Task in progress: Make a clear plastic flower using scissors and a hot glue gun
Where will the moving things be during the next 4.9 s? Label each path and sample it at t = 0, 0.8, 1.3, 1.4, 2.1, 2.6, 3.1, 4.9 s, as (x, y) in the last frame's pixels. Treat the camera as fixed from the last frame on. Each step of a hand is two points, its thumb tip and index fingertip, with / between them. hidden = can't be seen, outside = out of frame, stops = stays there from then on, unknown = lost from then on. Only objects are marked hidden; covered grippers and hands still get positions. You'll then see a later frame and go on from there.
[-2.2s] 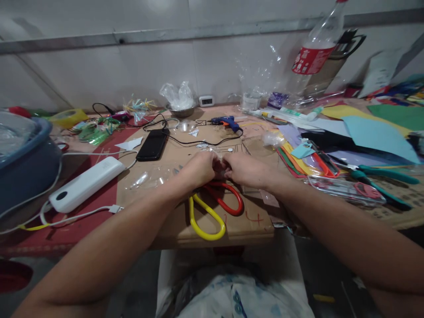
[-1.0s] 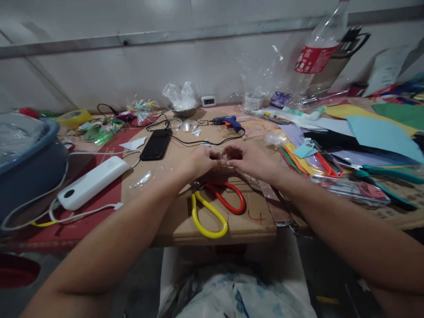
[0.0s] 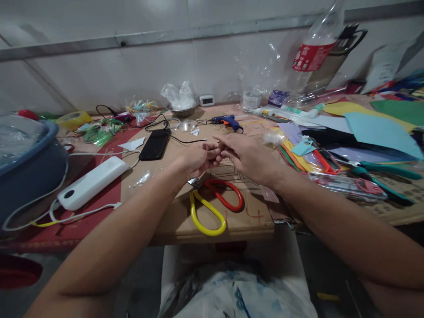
clear plastic flower: (219, 163) (217, 159) (210, 156) (208, 155) (196, 150) hidden hidden hidden
left hand: (223, 152)/(225, 150) (210, 133)/(211, 133) (216, 136)/(214, 140) (229, 146)/(227, 150) (231, 157)/(227, 152) (218, 144)/(219, 142) (217, 151)/(219, 137) unknown
right hand: (225, 151)/(211, 143) (233, 172)/(229, 172) (226, 147)/(230, 147) (225, 141)/(231, 142) (223, 146)/(224, 148) (242, 156)/(241, 155) (249, 177)/(246, 178) unknown

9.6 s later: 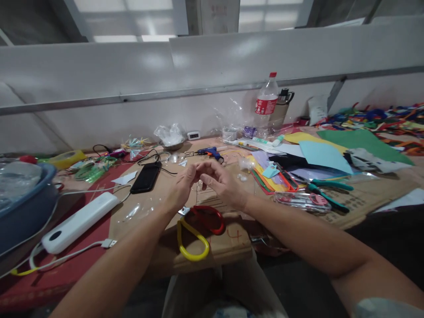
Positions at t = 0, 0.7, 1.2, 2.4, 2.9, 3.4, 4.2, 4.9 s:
long thin yellow strip: hidden hidden hidden hidden (240, 143) (239, 132) (210, 187) (206, 199)
left hand: (195, 163)/(211, 167) (196, 164)/(202, 158) (194, 164)/(194, 164) (191, 163)/(191, 163) (192, 163)/(192, 163) (196, 166)/(196, 167) (203, 172)/(204, 165) (196, 164)/(195, 168)
right hand: (199, 176)/(198, 171) (203, 171)/(205, 161) (207, 169)/(206, 166) (239, 155)/(240, 151) (241, 151)/(245, 147) (242, 128)/(244, 131) (198, 188)/(202, 183) (195, 198)/(209, 202)

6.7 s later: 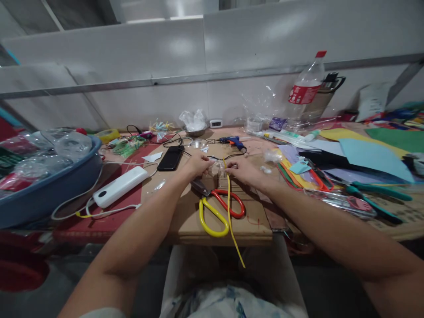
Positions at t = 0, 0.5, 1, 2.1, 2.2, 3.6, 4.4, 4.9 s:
clear plastic flower: (218, 167) (221, 165) (223, 168) (223, 158) (222, 157) (214, 150) (202, 141) (199, 140)
long thin yellow strip: (230, 217) (229, 202) (226, 195) (223, 186) (223, 185) (238, 208) (250, 219) (250, 219)
left hand: (216, 163)/(211, 165) (222, 166)/(213, 164) (221, 175)/(216, 165) (226, 160)/(223, 158) (225, 159)/(222, 158) (219, 152)/(215, 150) (207, 147)/(202, 145) (203, 142)/(199, 142)
right hand: (225, 170)/(226, 173) (225, 162)/(229, 164) (227, 162)/(232, 163) (232, 149)/(237, 150) (232, 148)/(237, 149) (223, 164)/(229, 170) (240, 145)/(239, 151) unknown

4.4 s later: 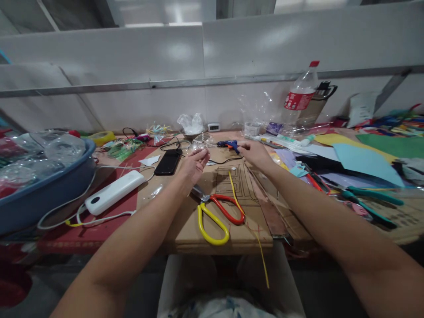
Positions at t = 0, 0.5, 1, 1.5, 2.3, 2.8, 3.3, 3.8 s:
clear plastic flower: (201, 145) (198, 144) (195, 148) (197, 148) (199, 147) (210, 166) stops
blue hot glue gun: (229, 145) (232, 142) (236, 137) (240, 133) (231, 138) (237, 134) (233, 137) (228, 140)
left hand: (206, 151)/(201, 150) (202, 146)/(198, 146) (202, 147)/(199, 147) (200, 149)/(197, 148) (203, 148)/(198, 148) (215, 162)/(210, 164) (203, 143)/(201, 144) (201, 146)/(199, 147)

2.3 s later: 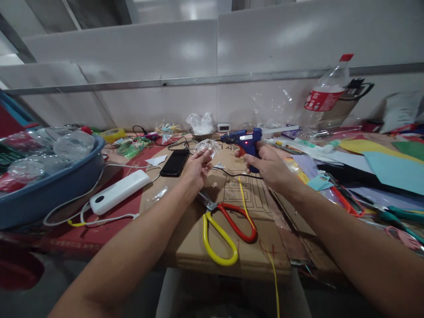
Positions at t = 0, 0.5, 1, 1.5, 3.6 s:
clear plastic flower: (207, 149) (218, 170) (219, 172) (218, 172) hidden
blue hot glue gun: (247, 143) (254, 138) (250, 141) (243, 144) (236, 152)
left hand: (212, 150)/(207, 150) (224, 167)/(219, 168) (212, 146)/(211, 147) (211, 148)/(208, 150) (250, 161)/(242, 174)
right hand: (242, 155)/(241, 151) (249, 149)/(247, 145) (245, 154)/(247, 148) (242, 158)/(242, 152) (236, 167)/(232, 155)

